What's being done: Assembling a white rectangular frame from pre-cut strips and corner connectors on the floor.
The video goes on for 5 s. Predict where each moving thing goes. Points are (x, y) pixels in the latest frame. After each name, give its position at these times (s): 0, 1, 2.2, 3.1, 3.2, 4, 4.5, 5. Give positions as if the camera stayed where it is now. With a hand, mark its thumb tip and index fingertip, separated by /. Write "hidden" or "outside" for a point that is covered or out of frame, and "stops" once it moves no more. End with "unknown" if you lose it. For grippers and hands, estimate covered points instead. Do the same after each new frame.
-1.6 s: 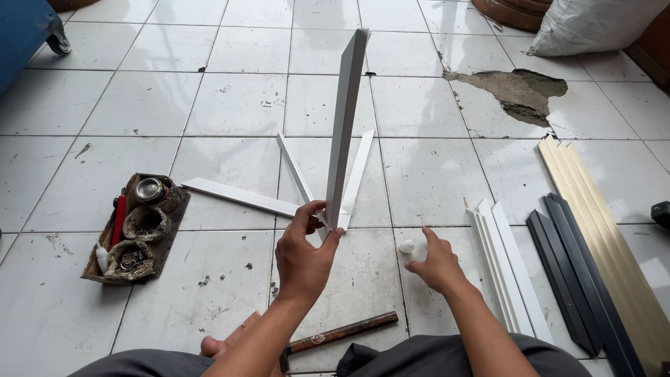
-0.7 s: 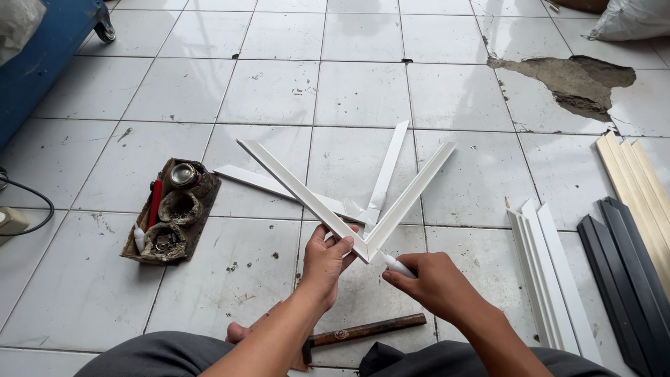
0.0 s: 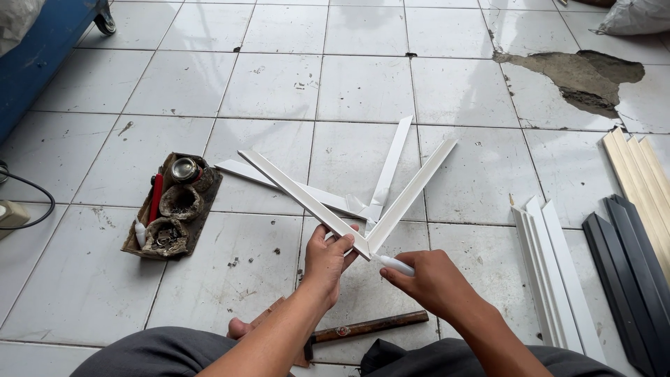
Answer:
long white mitered frame strip: (305, 203) (303, 203) (303, 203) (511, 196) (572, 208) (263, 157) (265, 149) (276, 157)
short white mitered frame strip: (412, 194) (411, 194) (410, 193) (434, 197) (415, 192) (432, 167) (449, 177) (443, 186)
small white glue bottle: (397, 266) (396, 262) (431, 234) hidden hidden (469, 229) stops
left hand: (351, 236)/(347, 226) (351, 235)/(346, 224) (353, 234)/(337, 221) (379, 264)/(390, 215) (360, 239)/(355, 202) (341, 186)/(340, 181) (345, 191)/(350, 179) (346, 192)/(350, 180)
right hand: (384, 273)/(389, 281) (380, 267)/(402, 285) (430, 228)/(418, 237) (431, 228)/(426, 223) (468, 232)/(454, 219) (423, 209)/(385, 221) (395, 230)/(376, 238) (388, 238)/(375, 247)

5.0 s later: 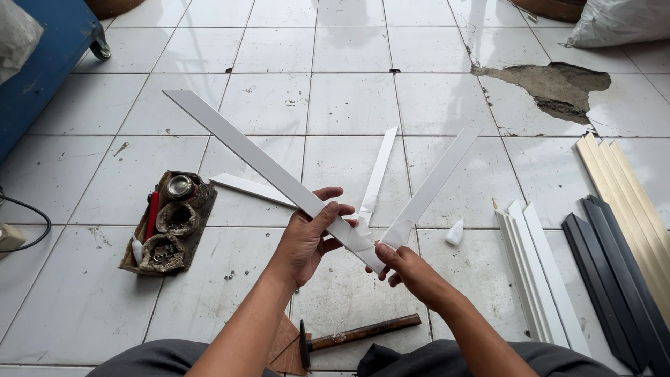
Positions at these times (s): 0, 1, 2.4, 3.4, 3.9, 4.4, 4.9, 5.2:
long white mitered frame strip: (270, 173) (285, 187) (261, 185) (275, 193) (300, 201) (307, 207) (304, 198) (305, 196)
short white mitered frame strip: (427, 194) (424, 206) (405, 175) (406, 190) (434, 207) (432, 213) (440, 205) (439, 204)
left hand: (337, 202)/(340, 191) (336, 202)/(339, 193) (311, 193)/(312, 179) (324, 202)/(325, 191) (338, 207)/(343, 198) (341, 207)/(344, 211) (345, 206)/(347, 206) (345, 204)/(349, 204)
right hand: (378, 245)/(367, 254) (385, 232)/(365, 248) (380, 257)/(379, 266) (420, 231)/(410, 229) (442, 209)/(402, 213) (433, 212)/(409, 219) (437, 206)/(412, 214) (437, 206)/(410, 213)

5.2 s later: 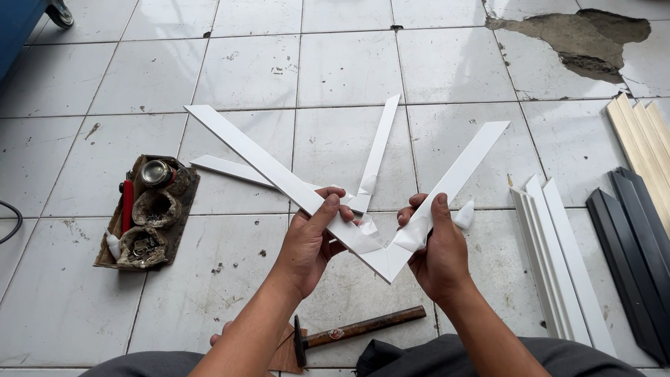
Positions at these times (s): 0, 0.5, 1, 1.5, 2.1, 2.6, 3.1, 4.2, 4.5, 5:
long white mitered frame strip: (288, 186) (295, 197) (291, 189) (293, 194) (291, 191) (290, 190) (289, 191) (278, 203) (276, 202) (297, 223)
short white mitered frame strip: (448, 191) (437, 201) (444, 193) (441, 199) (442, 195) (444, 193) (443, 195) (442, 218) (441, 218) (440, 211)
left hand: (336, 195)/(341, 193) (335, 197)/(341, 201) (336, 197)/(340, 196) (336, 199)/(341, 198) (337, 200)/(341, 196) (338, 199)/(343, 196) (337, 200)/(342, 198) (278, 199)/(315, 239) (279, 200)/(317, 238) (316, 206)/(332, 235)
right hand: (446, 192)/(414, 201) (438, 198)/(411, 205) (440, 194)/(412, 202) (438, 197)/(410, 203) (438, 196)/(410, 204) (441, 197)/(410, 204) (439, 198)/(409, 204) (443, 208)/(423, 237) (444, 205)/(425, 233) (448, 199)/(433, 215)

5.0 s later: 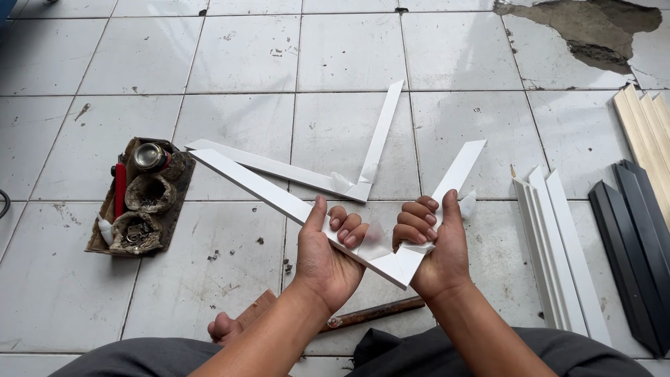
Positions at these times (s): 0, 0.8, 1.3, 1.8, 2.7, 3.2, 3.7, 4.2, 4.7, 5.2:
long white mitered frame strip: (296, 210) (314, 192) (315, 193) (313, 193) (309, 191) (295, 142) (307, 151) (308, 154) (314, 169) (321, 177)
short white mitered frame strip: (443, 201) (450, 200) (456, 195) (449, 191) (447, 194) (509, 156) (502, 161) (497, 163) (472, 177) (469, 180)
left hand: (315, 194)/(332, 224) (379, 202)/(374, 211) (388, 219)/(378, 213) (384, 215)/(373, 213) (363, 208)/(365, 211) (392, 200)/(388, 197) (386, 198)/(384, 200) (386, 200)/(383, 200) (377, 197)/(377, 198) (379, 201)/(382, 203)
right hand: (452, 189)/(436, 205) (460, 184)/(442, 199) (465, 179)/(445, 196) (456, 179)/(434, 190) (452, 181)/(423, 182) (513, 157)/(468, 160) (504, 159)/(469, 165) (501, 159)/(467, 166) (481, 165)/(451, 170) (478, 169)/(447, 173)

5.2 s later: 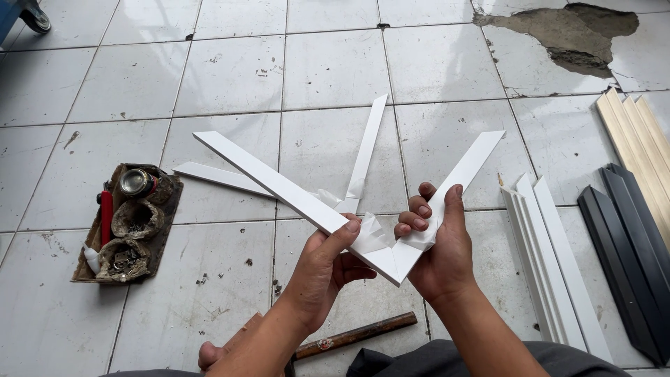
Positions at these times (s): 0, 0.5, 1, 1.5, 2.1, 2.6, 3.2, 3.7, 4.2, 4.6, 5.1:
long white mitered frame strip: (297, 200) (305, 187) (299, 183) (298, 180) (267, 160) (263, 156) (288, 170) (291, 173) (303, 190) (273, 197) (248, 215)
short white mitered frame strip: (448, 196) (469, 185) (453, 200) (463, 190) (442, 197) (434, 201) (467, 186) (459, 193) (462, 187) (443, 193) (443, 221)
left hand: (356, 222)/(361, 223) (379, 251)/(383, 231) (405, 281)/(390, 228) (410, 292)/(388, 233) (419, 296)/(383, 255) (419, 297)/(385, 271) (408, 297)/(393, 258) (407, 298)/(393, 264) (358, 261)/(373, 258) (262, 197)/(330, 207) (257, 210)/(293, 256)
right hand: (456, 184)/(427, 189) (470, 182)/(437, 185) (463, 186)/(433, 188) (470, 183)/(437, 185) (451, 187)/(422, 188) (444, 189)/(417, 190) (474, 182)/(439, 184) (467, 185)/(434, 186) (469, 183)/(435, 185) (449, 192)/(410, 191) (455, 209)/(432, 240)

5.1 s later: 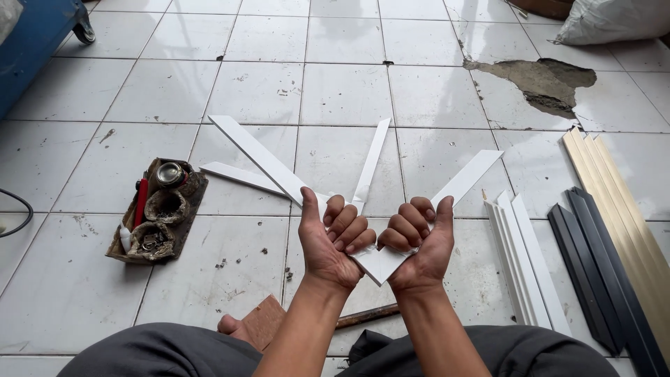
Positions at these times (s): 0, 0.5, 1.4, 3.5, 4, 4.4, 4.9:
long white mitered frame strip: (293, 188) (256, 195) (303, 188) outside outside outside hidden
short white mitered frame strip: (441, 204) (434, 196) (411, 209) outside outside hidden hidden
left hand: (299, 186)/(326, 223) (295, 201)/(307, 225) (321, 200)/(324, 198) unknown
right hand: (449, 197)/(432, 217) (401, 196)/(399, 218) (406, 213)/(391, 210) outside outside (555, 249)/(553, 236) (507, 259)/(521, 260)

